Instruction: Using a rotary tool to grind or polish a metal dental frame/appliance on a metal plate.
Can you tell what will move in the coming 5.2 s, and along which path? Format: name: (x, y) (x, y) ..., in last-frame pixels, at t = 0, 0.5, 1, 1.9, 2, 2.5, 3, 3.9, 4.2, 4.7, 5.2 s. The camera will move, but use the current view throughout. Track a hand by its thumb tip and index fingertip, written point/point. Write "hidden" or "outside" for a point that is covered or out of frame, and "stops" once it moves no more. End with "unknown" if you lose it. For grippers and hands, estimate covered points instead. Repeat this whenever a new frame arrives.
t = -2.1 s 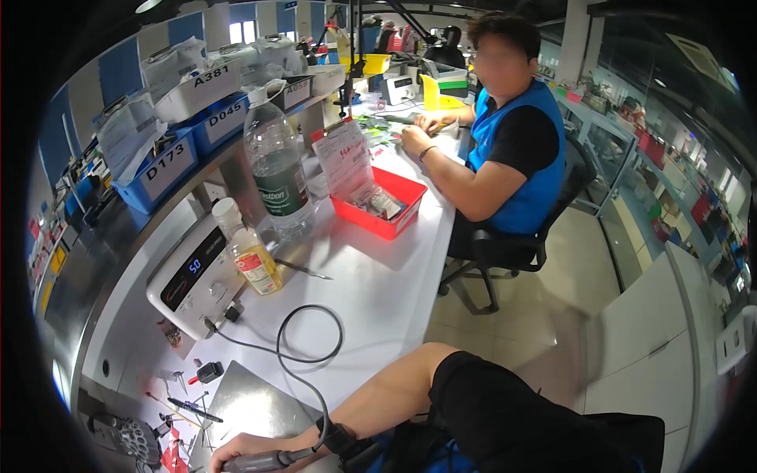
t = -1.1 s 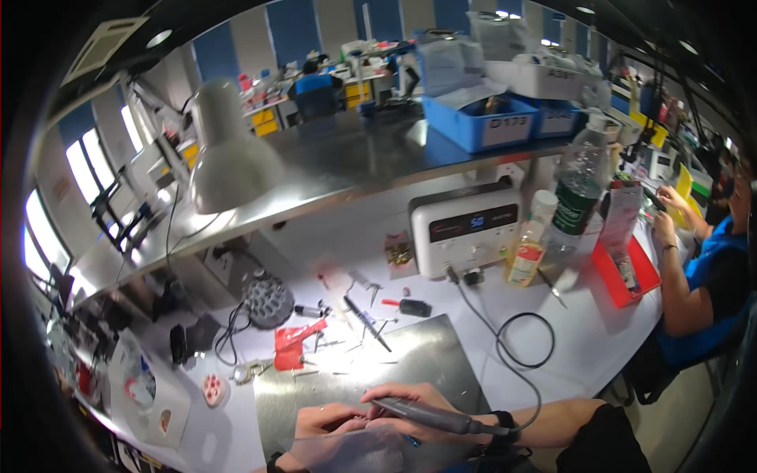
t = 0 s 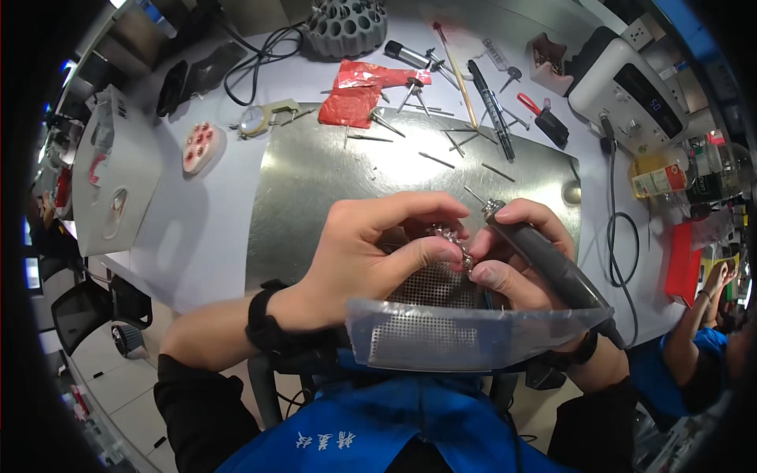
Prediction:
dark gray rotary handpiece: (551, 265) (547, 267) (546, 273) (529, 281) (530, 285) (557, 268) (547, 280) (556, 283) (551, 285) (557, 286) (556, 290)
curved metal dental frame: (457, 245) (457, 261) (455, 262) (450, 277) (449, 284) (446, 301) (440, 309) (438, 317) stops
left hand: (451, 253)/(461, 221) (447, 267)/(454, 241) (447, 271)/(454, 241) (460, 329)/(466, 225) (459, 331)/(467, 233) (451, 322)/(462, 251) (446, 330)/(460, 248) (439, 347)/(476, 235) (438, 348)/(474, 236) (437, 348)/(473, 243) (437, 340)/(473, 243)
right hand: (481, 276)/(493, 212) (477, 293)/(488, 227) (475, 296)/(486, 236) (458, 308)/(471, 263) (461, 307)/(472, 268) (524, 310)/(502, 282) (510, 315)/(483, 300) (485, 315)/(476, 303) (481, 316)/(471, 306) (477, 315)/(475, 307) (484, 322)/(469, 316)

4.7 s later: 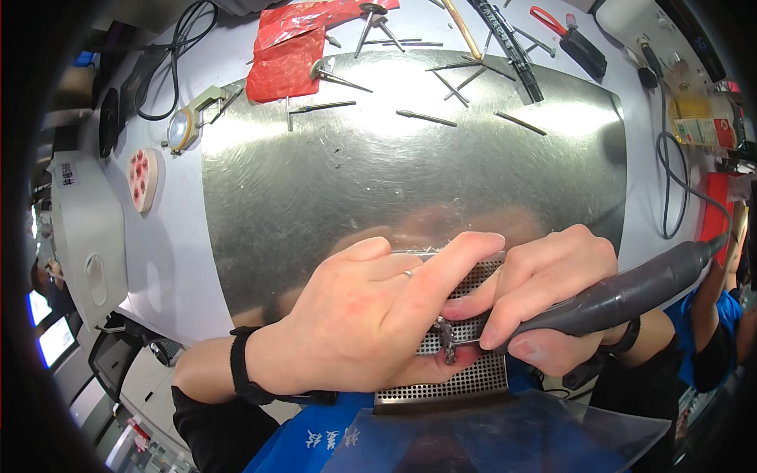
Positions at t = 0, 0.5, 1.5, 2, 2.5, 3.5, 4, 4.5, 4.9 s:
dark gray rotary handpiece: (603, 303) (601, 303) (606, 299) (554, 282) (519, 284) (595, 297) (631, 317) (617, 322) (616, 326)
curved metal dental frame: (445, 335) (442, 336) (439, 333) (351, 256) hidden hidden (461, 307) (458, 314) (460, 313)
left hand: (453, 356)/(489, 235) (452, 352)/(490, 237) (454, 353)/(482, 241) (319, 243)/(329, 215) (374, 233)/(368, 189) (374, 278)/(371, 228) (465, 338)/(453, 293) stops
right hand: (498, 335)/(494, 336) (507, 349)/(488, 338) (499, 344)/(485, 340) (479, 279)/(448, 220) (448, 288)/(451, 225) (507, 363)/(465, 322) (551, 332)/(519, 318) (526, 342)/(509, 332) (526, 345)/(508, 334)

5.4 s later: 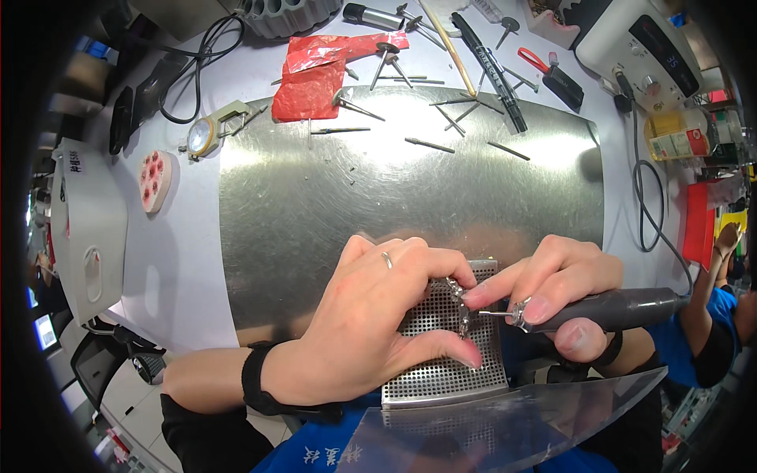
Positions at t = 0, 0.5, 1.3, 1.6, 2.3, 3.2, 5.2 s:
left hand: (477, 367)/(463, 281) (473, 359)/(462, 279) (476, 355)/(451, 285) (476, 352)/(448, 286) stops
right hand: (562, 339)/(526, 316) (546, 347)/(523, 334) (535, 338)/(518, 332) (534, 337)/(516, 334) (532, 336)/(512, 331) (527, 334)/(510, 331) (526, 340)/(512, 332)

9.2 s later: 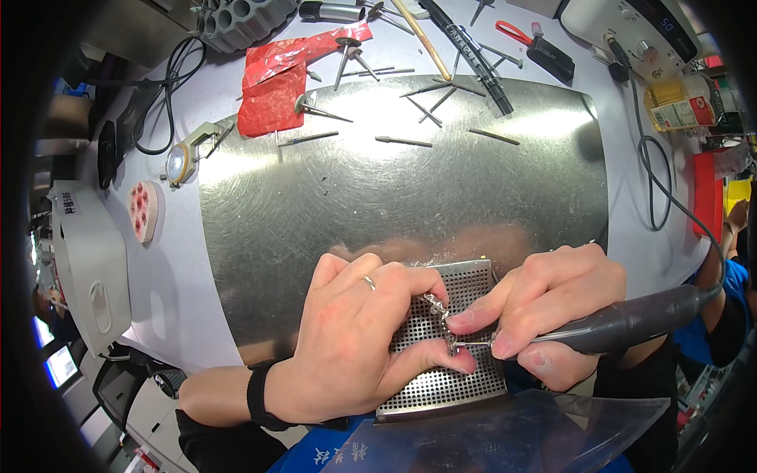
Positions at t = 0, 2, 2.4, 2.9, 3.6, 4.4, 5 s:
dark gray rotary handpiece: (600, 329) (612, 326) (609, 321) (609, 324) (606, 326) (613, 317) (613, 319)
curved metal dental frame: (445, 322) (451, 315) (451, 314) (451, 315) (450, 317) (455, 328) (455, 347)
left hand: (465, 370)/(434, 300) (472, 365)/(444, 286) (468, 362)/(441, 289) unknown
right hand: (519, 350)/(503, 349) (545, 356)/(516, 342) (534, 350)/(506, 339) (532, 354)/(503, 339) (527, 357)/(499, 341) (549, 352)/(520, 336) (540, 358)/(519, 349)

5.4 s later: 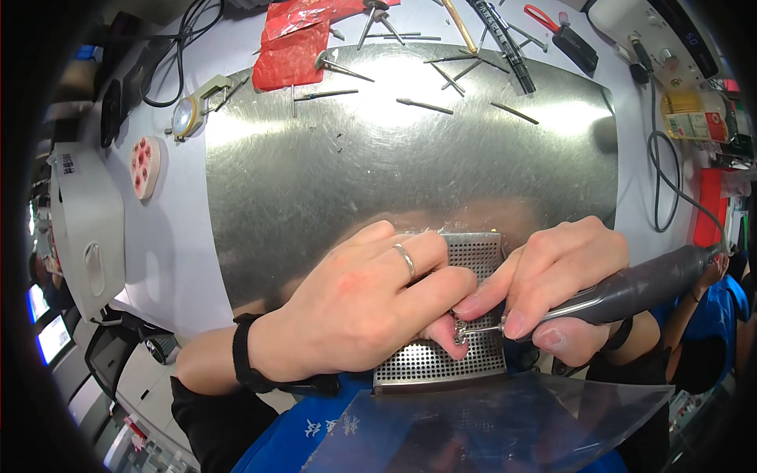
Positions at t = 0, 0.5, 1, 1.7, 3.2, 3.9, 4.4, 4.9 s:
right hand: (533, 334)/(518, 326) (519, 342)/(510, 328) (522, 339)/(512, 327) (527, 337)/(512, 333) (539, 330)/(519, 328) (531, 326)/(512, 326) stops

